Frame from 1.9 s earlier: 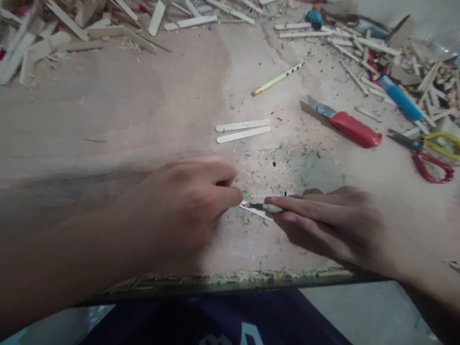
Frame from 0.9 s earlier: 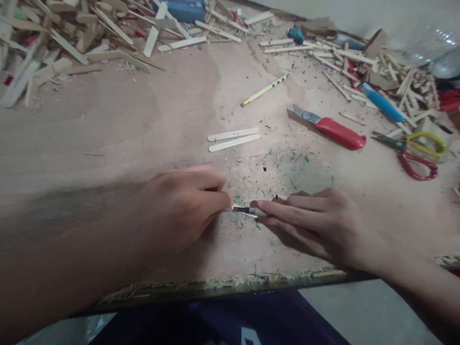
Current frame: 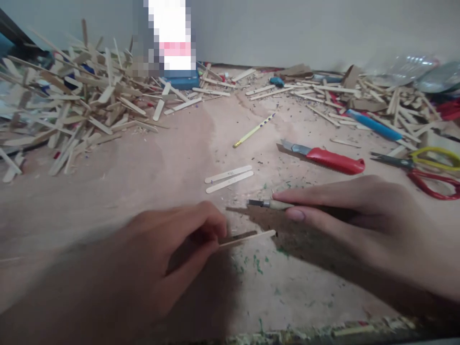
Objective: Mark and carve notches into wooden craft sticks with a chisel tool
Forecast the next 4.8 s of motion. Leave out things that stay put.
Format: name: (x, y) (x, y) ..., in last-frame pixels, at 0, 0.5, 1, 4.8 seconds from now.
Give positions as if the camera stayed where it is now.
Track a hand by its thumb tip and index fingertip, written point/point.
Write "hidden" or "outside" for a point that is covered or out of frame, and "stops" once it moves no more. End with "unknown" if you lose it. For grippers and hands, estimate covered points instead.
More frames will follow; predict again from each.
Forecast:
small wooden-handled chisel: (280, 205) (279, 216) (270, 227) (262, 236)
notched wooden craft stick: (244, 240) (239, 225) (238, 230) (236, 230)
left hand: (206, 222)/(217, 248) (225, 216)/(229, 233) (217, 219)/(225, 237) (219, 238)/(210, 273)
right hand: (286, 205)/(264, 200) (292, 220)/(269, 218) (285, 232)/(263, 229) (267, 239)/(259, 254)

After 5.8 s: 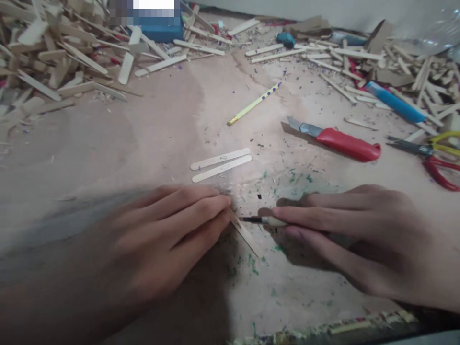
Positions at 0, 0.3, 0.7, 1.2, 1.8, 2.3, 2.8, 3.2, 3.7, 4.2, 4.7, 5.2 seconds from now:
small wooden-handled chisel: (274, 221) (271, 227) (269, 218) (267, 214) (267, 215) stops
notched wooden craft stick: (242, 229) (239, 219) (235, 217) (236, 216) (233, 216) stops
left hand: (194, 229)/(232, 218) (231, 256)/(241, 247) (218, 227)/(215, 257) (208, 232)/(218, 257) (210, 223)/(212, 239) (214, 231)/(208, 244) (215, 235)/(207, 249) (218, 236)/(207, 249) unknown
right hand: (292, 223)/(266, 220) (292, 236)/(265, 228) (294, 237)/(262, 218) (279, 218)/(251, 217) (283, 221)/(256, 216) (280, 219)/(251, 216) (274, 222)/(251, 216) (273, 221)/(251, 216) (277, 223)/(250, 218) (273, 216)/(253, 212) stops

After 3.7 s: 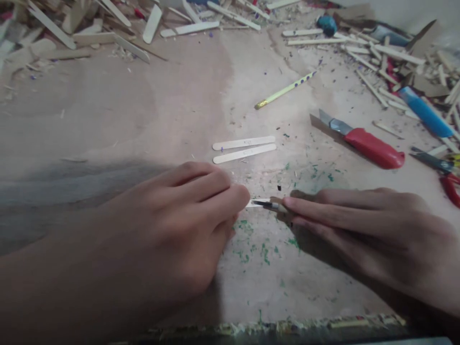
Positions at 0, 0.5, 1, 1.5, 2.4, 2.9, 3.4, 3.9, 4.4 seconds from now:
right hand: (296, 217)/(268, 209) (293, 211)/(271, 204) (290, 213)/(267, 209) (292, 213)/(269, 206) (287, 211)/(264, 208) stops

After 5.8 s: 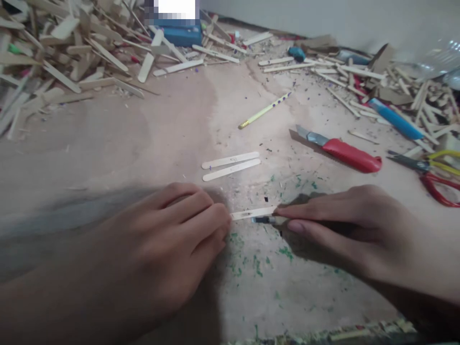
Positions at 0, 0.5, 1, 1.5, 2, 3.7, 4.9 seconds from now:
small wooden-handled chisel: (280, 221) (278, 218) (277, 220) (277, 227) (276, 225) (270, 239) (269, 240)
notched wooden craft stick: (247, 214) (245, 219) (244, 225) (249, 238) (248, 237) hidden (240, 239)
right hand: (286, 221)/(268, 224) (284, 218)/(262, 217) (284, 221)/(258, 218) (284, 227)/(259, 226) (283, 227)/(257, 225) (293, 254)/(265, 238) (284, 249)/(262, 237)

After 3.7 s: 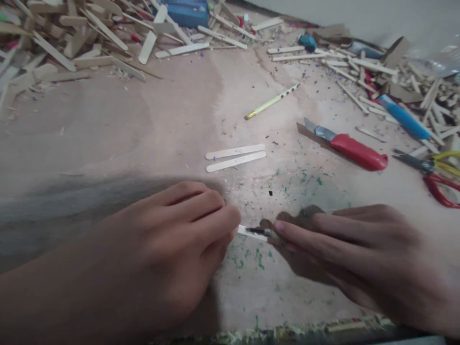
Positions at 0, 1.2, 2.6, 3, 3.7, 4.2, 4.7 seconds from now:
small wooden-handled chisel: (275, 233) (274, 234) (286, 221) (283, 224) (275, 225) stops
right hand: (297, 249)/(270, 232) (289, 243)/(267, 231) (296, 234)/(269, 221) (297, 233)/(264, 226) (283, 232)/(255, 227) (283, 230)/(261, 227) (285, 228)/(260, 223)

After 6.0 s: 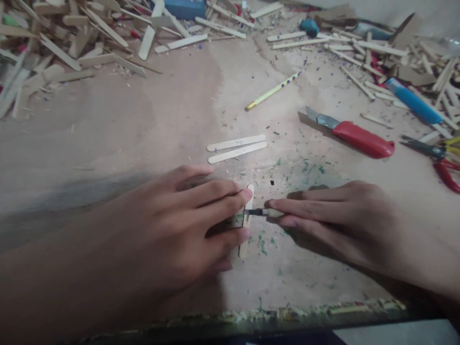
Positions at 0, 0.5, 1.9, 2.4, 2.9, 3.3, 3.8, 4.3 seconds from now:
small wooden-handled chisel: (275, 213) (279, 211) (279, 212) (273, 211) (274, 211) (280, 200) (284, 203) (277, 207)
notched wooden craft stick: (247, 219) hidden (248, 211) (246, 210) (246, 210) (248, 211) (248, 207) (245, 207)
right hand: (284, 219)/(260, 209) (285, 213)/(263, 210) (293, 218)/(270, 209) (285, 217)/(263, 208) (278, 213)/(258, 214) (285, 202)/(267, 197) (288, 205)/(270, 200) (286, 213)/(266, 202)

